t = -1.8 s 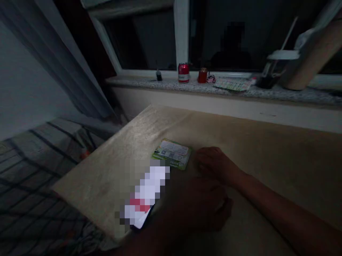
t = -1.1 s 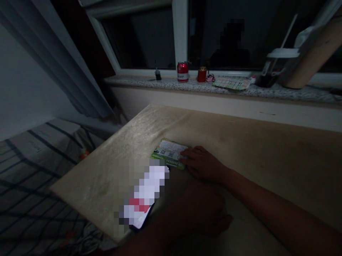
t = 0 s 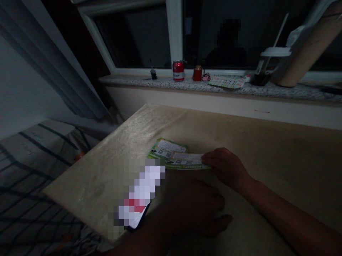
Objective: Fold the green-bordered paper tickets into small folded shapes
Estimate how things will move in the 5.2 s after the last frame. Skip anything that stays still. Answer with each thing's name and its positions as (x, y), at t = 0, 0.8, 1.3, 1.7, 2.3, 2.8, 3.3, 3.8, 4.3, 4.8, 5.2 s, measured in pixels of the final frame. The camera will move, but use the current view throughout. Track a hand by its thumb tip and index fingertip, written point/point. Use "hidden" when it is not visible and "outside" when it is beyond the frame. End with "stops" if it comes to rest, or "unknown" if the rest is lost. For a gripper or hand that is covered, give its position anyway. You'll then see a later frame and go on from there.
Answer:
green-bordered paper ticket: (188, 161) (240, 188) (246, 192) (248, 193) (243, 196) (235, 198) (233, 199) stops
left hand: (230, 225)/(214, 215) (230, 202)/(230, 201) (221, 194)/(226, 190) (223, 198)/(229, 194) (227, 201)/(237, 194) (215, 189)/(222, 182) (214, 190)/(220, 184) (215, 189)/(220, 184) (215, 189)/(220, 184) (217, 191)/(221, 185) (217, 193)/(222, 188)
right hand: (208, 164)/(202, 163) (252, 187)/(249, 188) (265, 183)/(262, 174) (274, 185)/(273, 177) (247, 205)/(240, 187) (240, 209)/(232, 190) (236, 209)/(226, 190) (234, 208)/(225, 191) (236, 206)/(222, 192) stops

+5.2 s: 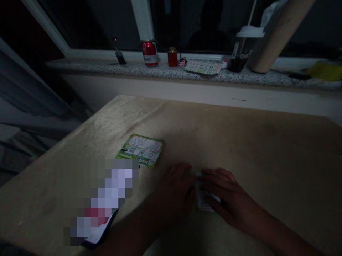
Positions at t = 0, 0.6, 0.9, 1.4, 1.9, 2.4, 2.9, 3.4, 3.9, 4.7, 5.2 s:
green-bordered paper ticket: (204, 195) (206, 193) (219, 178) (226, 186) (223, 188) (223, 189) (223, 189) (221, 191) (221, 191) (209, 187) (208, 187)
left hand: (192, 189)/(197, 182) (187, 187)/(197, 182) (193, 184)/(202, 172) (216, 171)/(215, 174) (213, 176)/(214, 180) (213, 175)/(214, 178) (213, 175)/(214, 179) (211, 175)/(211, 181) (209, 174)/(211, 180) (201, 172)/(200, 179) (200, 173)/(198, 178)
right hand: (209, 199)/(196, 187) (220, 195)/(206, 188) (224, 185)/(217, 177) (234, 178)/(226, 171) (229, 179)/(225, 177) (229, 179)/(227, 181) (229, 179)/(228, 183) (227, 179)/(223, 179) (230, 178)/(229, 186) (220, 181)/(216, 180) (221, 190)/(217, 181)

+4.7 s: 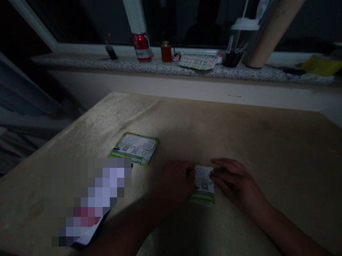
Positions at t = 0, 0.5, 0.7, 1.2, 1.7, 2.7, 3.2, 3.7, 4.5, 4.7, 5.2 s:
green-bordered paper ticket: (203, 184) (202, 184) (203, 184) (202, 185) (202, 185) (214, 179) (215, 181) (216, 182) (220, 182) (219, 185) (212, 168)
left hand: (195, 170)/(194, 177) (194, 170)/(192, 176) (194, 170)/(191, 176) (194, 171)/(193, 177) (194, 171)/(192, 176) (200, 171)/(202, 175) (213, 189)/(218, 179) (210, 185)/(213, 187) (206, 183)/(208, 178) (199, 176)/(200, 179) (190, 161)/(190, 163)
right hand: (214, 178)/(210, 177) (215, 186)/(211, 178) (216, 191)/(211, 177) (215, 195)/(210, 175) (214, 201)/(213, 164) (227, 183)/(223, 183) (225, 188)/(220, 186) (222, 190)/(220, 190) (229, 186)/(228, 189) (229, 182)/(230, 185) (235, 173)/(229, 168)

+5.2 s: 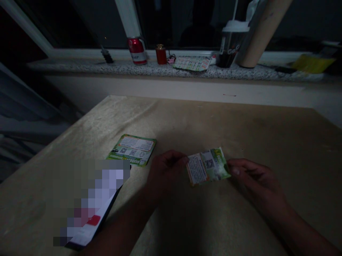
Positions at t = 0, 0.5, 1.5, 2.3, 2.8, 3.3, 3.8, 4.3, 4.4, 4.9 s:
green-bordered paper ticket: (208, 166) (210, 177) (211, 177) (210, 178) (209, 179) (208, 182) (207, 183) (213, 174) (212, 175) (214, 170)
left hand: (187, 160)/(186, 162) (200, 173)/(198, 173) (200, 176)/(201, 172) (197, 175)/(195, 172) (195, 171)/(192, 169) (193, 169)/(191, 167) (191, 167)/(190, 165) (200, 177)/(203, 176) (199, 177)/(202, 177) (200, 180)/(202, 178)
right hand: (230, 170)/(225, 166) (223, 177)/(221, 170) (223, 176)/(222, 178) (222, 176)/(221, 180) (220, 178)/(220, 183) (219, 180)/(219, 186) (218, 180)/(217, 186) (224, 173)/(222, 175) (223, 174)/(222, 176) (225, 171)/(224, 173)

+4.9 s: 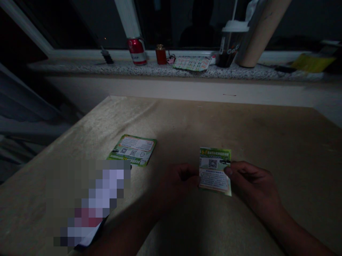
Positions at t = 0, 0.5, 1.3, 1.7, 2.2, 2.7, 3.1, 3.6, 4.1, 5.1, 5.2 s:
green-bordered paper ticket: (215, 170) (212, 166) (211, 176) (210, 180) (209, 181) (208, 183) (208, 184) (213, 175) (214, 172) (215, 176) (216, 176)
left hand: (201, 179)/(203, 178) (195, 172)/(199, 171) (198, 175)/(198, 174) (196, 175)/(194, 175) (195, 172)/(191, 170) (193, 168)/(188, 168) (192, 168)/(190, 164) (199, 178)/(198, 176) (203, 184)/(200, 172) (198, 177)/(205, 173) (197, 177)/(204, 173)
right hand: (225, 170)/(225, 173) (231, 164)/(224, 160) (220, 173)/(221, 177) (219, 176)/(221, 181) (218, 178)/(221, 183) (218, 179)/(221, 186) (218, 180)/(223, 187) (222, 173)/(222, 175) (224, 171)/(224, 174) (227, 172)/(223, 154) (229, 172)/(225, 166)

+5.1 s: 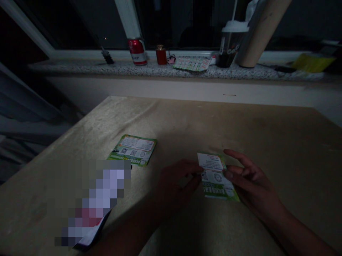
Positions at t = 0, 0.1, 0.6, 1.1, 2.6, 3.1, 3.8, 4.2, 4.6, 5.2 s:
green-bordered paper ticket: (215, 176) (216, 176) (215, 169) (217, 172) (212, 185) stops
left hand: (198, 177)/(205, 172) (197, 176)/(204, 173) (199, 177)/(203, 174) (200, 178)/(201, 181) (206, 183)/(206, 181) (206, 185)/(208, 182) (205, 183)/(204, 183) (209, 189)/(212, 185) (207, 187)/(210, 189) (206, 186)/(207, 186)
right hand: (227, 172)/(223, 154) (230, 171)/(225, 165) (226, 180)/(226, 175) (225, 176)/(228, 188) (223, 184)/(219, 182) (222, 186)/(217, 185) (224, 186)/(221, 189) (221, 191)/(213, 188) (217, 191)/(212, 188) (220, 188)/(215, 181)

